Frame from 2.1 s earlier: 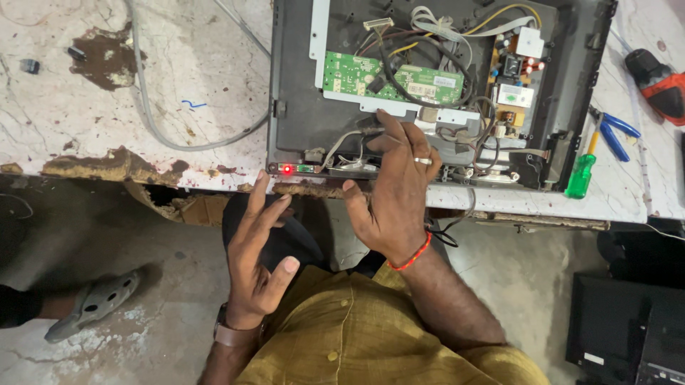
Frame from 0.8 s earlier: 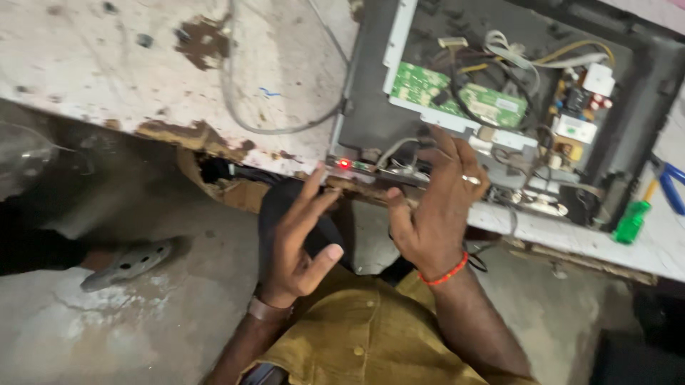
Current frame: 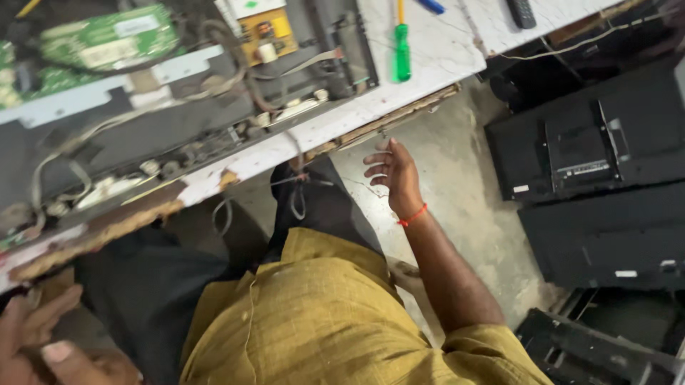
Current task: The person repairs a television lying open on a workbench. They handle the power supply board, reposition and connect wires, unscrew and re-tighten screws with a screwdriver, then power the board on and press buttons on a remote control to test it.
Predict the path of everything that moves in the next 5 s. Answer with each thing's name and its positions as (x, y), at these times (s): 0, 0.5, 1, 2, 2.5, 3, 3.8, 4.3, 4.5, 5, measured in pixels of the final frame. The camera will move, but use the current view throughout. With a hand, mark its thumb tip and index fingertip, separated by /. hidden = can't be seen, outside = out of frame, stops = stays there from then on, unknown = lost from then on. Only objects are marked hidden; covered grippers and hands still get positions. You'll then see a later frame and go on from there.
wooden drawer: (383, 126) (387, 127) (389, 149) (383, 152) stops
black remote with colored buttons: hidden hidden (425, 128) (425, 128) (425, 128) (425, 128) (425, 128) (425, 128) (416, 122) (394, 132)
red plastic bag: hidden hidden (362, 127) (362, 127) (388, 119) (384, 131) (392, 125) stops
left hand: (60, 353)/(32, 313) (111, 309)/(72, 276) unknown
right hand: (390, 141)/(374, 147) (402, 143)/(399, 155) (417, 184)/(408, 196) (360, 157)/(360, 137) (364, 149)/(375, 125) (367, 156)/(385, 156) (351, 173)/(365, 133) (383, 162)/(375, 141) (417, 139)/(424, 123) (408, 148)/(414, 129)

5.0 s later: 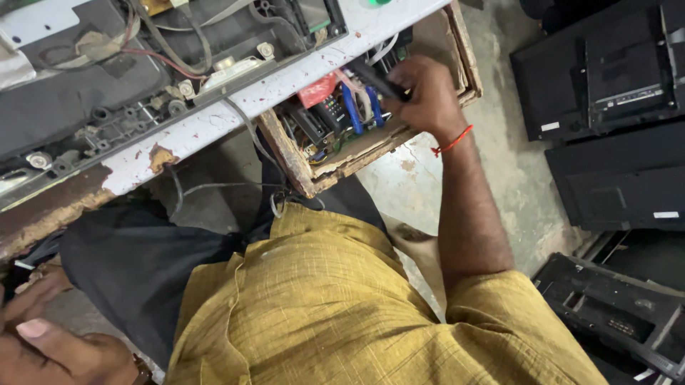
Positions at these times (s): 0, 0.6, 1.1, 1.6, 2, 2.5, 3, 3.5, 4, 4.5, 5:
wooden drawer: (369, 105) (369, 105) (369, 105) (383, 103) (384, 102) (361, 65) (364, 76) stops
black remote with colored buttons: (378, 81) (334, 116) (334, 116) (334, 116) (334, 116) hidden hidden hidden hidden hidden hidden
left hand: (40, 317)/(24, 276) (29, 321)/(7, 282) (3, 343)/outside outside outside outside outside outside outside outside outside
right hand: (388, 103)/(394, 79) (410, 66)/(397, 58) (400, 58)/(396, 40) (392, 116)/(423, 103) (349, 133)/(382, 128) (324, 119)/(357, 75) unknown

